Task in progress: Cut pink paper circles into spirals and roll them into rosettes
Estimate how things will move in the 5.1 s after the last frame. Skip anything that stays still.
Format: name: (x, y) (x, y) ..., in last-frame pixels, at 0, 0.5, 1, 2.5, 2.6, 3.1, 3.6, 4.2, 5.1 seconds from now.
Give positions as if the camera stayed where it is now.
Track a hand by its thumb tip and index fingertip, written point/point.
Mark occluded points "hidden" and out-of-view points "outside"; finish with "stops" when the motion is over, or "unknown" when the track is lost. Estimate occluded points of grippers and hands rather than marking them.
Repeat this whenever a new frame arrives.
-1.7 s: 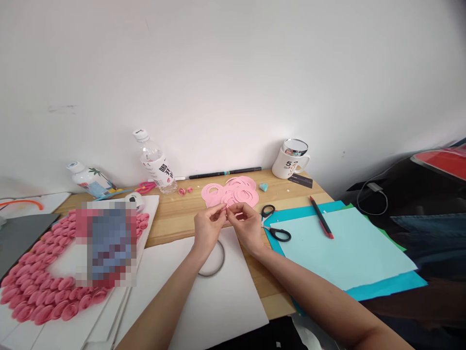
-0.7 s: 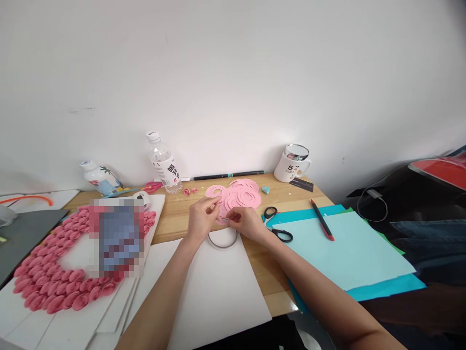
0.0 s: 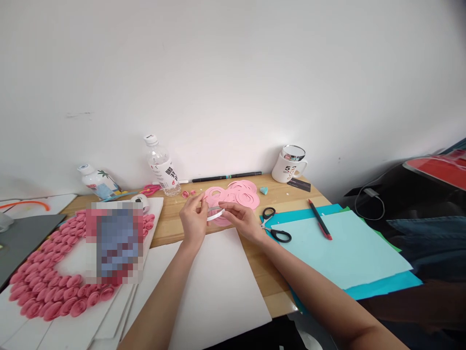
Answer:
thin roll of white tape: (215, 214) (213, 214) (207, 209) (209, 212) (210, 211) (207, 209) (213, 211) (214, 212) (208, 223)
black-handled scissors: (270, 227) (270, 227) (266, 227) (221, 224) (215, 234) (221, 239) (220, 235) (225, 240) (243, 219)
small pink paper rosette: (203, 196) (200, 196) (191, 195) (193, 196) (192, 196) (189, 195) (193, 195) (193, 195) (212, 204)
left hand: (208, 201)/(208, 193) (203, 200)/(204, 192) (194, 196)/(193, 192) (195, 199)/(195, 193) (194, 200)/(196, 193) (190, 196)/(187, 189) (195, 195)/(193, 190) (196, 196)/(194, 190) (215, 205)/(215, 202)
right hand: (225, 212)/(221, 207) (230, 211)/(225, 200) (281, 229)/(261, 219) (214, 232)/(213, 215) (211, 237)/(205, 221) (229, 231)/(214, 245) (232, 218)/(215, 237) (235, 224)/(222, 245) (251, 226)/(237, 213)

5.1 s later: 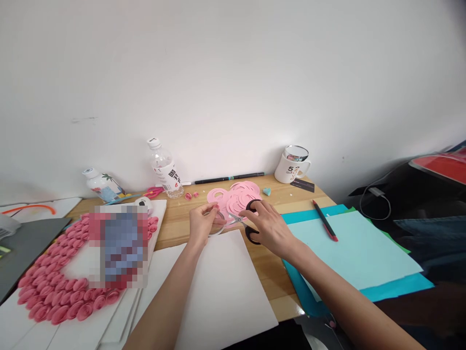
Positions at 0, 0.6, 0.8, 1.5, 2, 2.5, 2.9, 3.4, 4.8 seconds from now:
black-handled scissors: (248, 221) (246, 233) (246, 237) (265, 227) (274, 223) stops
small pink paper rosette: (216, 206) (226, 203) (225, 203) (211, 196) (224, 204) (224, 205) (222, 201) (230, 204) (232, 205)
left hand: (219, 207)/(219, 204) (229, 206)/(230, 201) (228, 207)/(230, 203) (214, 199)/(212, 194) (220, 205)/(221, 200) (225, 204)/(224, 200) (224, 202)/(223, 197) (230, 208)/(229, 200) (233, 208)/(232, 204)
right hand: (255, 227)/(241, 215) (247, 243)/(238, 223) (244, 249)/(237, 228) (271, 233)/(257, 222) (231, 216)/(230, 214) (230, 213)/(231, 215) (233, 213)/(236, 217) (236, 207)/(237, 214) (236, 203)/(237, 212)

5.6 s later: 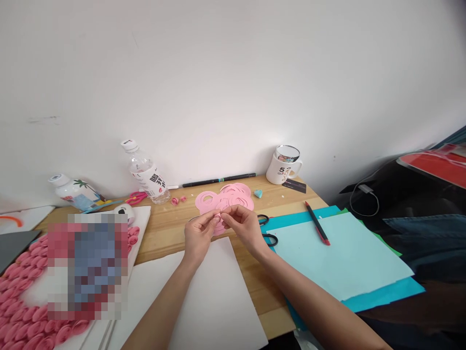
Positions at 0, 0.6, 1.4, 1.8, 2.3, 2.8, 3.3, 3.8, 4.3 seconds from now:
small pink paper rosette: (220, 214) (220, 216) (218, 223) stops
left hand: (219, 218)/(220, 212) (221, 220)/(221, 214) (217, 225)/(222, 223) (216, 224)/(222, 222) (217, 225)/(223, 225) (218, 226)/(223, 226) (218, 224)/(223, 227) (216, 222)/(218, 222) (217, 225)/(221, 224)
right hand: (223, 214)/(225, 216) (225, 216)/(226, 216) (223, 222)/(223, 227) (224, 222)/(222, 227) (222, 224)/(224, 229) (222, 225)/(224, 231) (223, 224)/(223, 230) (224, 220)/(225, 224) (222, 224)/(223, 226)

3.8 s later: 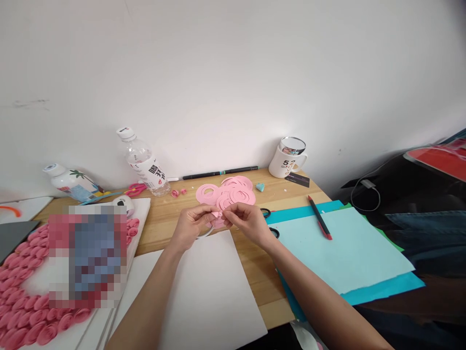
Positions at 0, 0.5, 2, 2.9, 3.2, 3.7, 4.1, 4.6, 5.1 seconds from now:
right hand: (225, 213)/(226, 218) (223, 217)/(224, 220) (226, 213)/(221, 219) (224, 214)/(222, 221) (223, 214)/(222, 220) (226, 216)/(226, 220) (226, 215)/(227, 221) (225, 212)/(228, 220) (223, 231)/(228, 227)

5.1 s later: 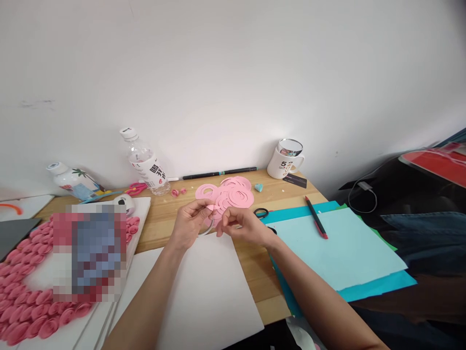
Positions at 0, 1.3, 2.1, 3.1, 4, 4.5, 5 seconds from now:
small pink paper rosette: (211, 208) (218, 211) (220, 213) (217, 212) (217, 212) (219, 212) (223, 214)
left hand: (214, 208)/(213, 206) (218, 211)/(220, 208) (221, 216)/(222, 216) (221, 214)/(221, 209) (218, 214)/(220, 210) (221, 214)/(223, 211) (224, 217)/(226, 214)
right hand: (222, 228)/(227, 225) (226, 215)/(222, 215) (226, 214)/(224, 215) (220, 217)/(219, 214) (222, 214)/(221, 212) stops

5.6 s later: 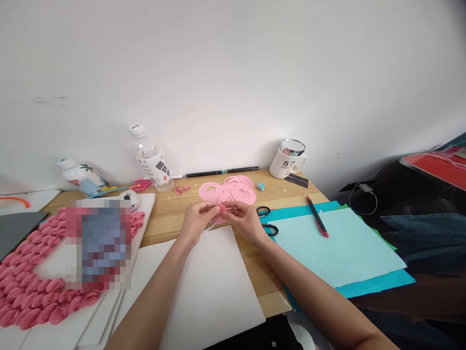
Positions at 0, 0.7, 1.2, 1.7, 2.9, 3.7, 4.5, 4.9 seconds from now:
thin roll of white tape: (202, 219) (202, 219) (202, 219) (202, 219) (186, 217) stops
small pink paper rosette: (223, 209) (212, 195) (191, 186) stops
pink paper spiral: hidden hidden hidden hidden (227, 194) (225, 203) (220, 204) (219, 206)
left hand: (223, 208)/(224, 208) (189, 195)/(190, 193) (174, 196)/(169, 194) (183, 198)/(182, 193) (212, 197)/(227, 199) (216, 205)/(216, 198) (211, 197)/(211, 197) (214, 199)/(216, 200)
right hand: (223, 214)/(221, 206) (210, 199)/(211, 195) (190, 189)/(190, 183) (213, 183)/(209, 179) (227, 209)/(225, 205) (233, 197)/(232, 196) (231, 198)/(230, 192) (231, 196)/(228, 197)

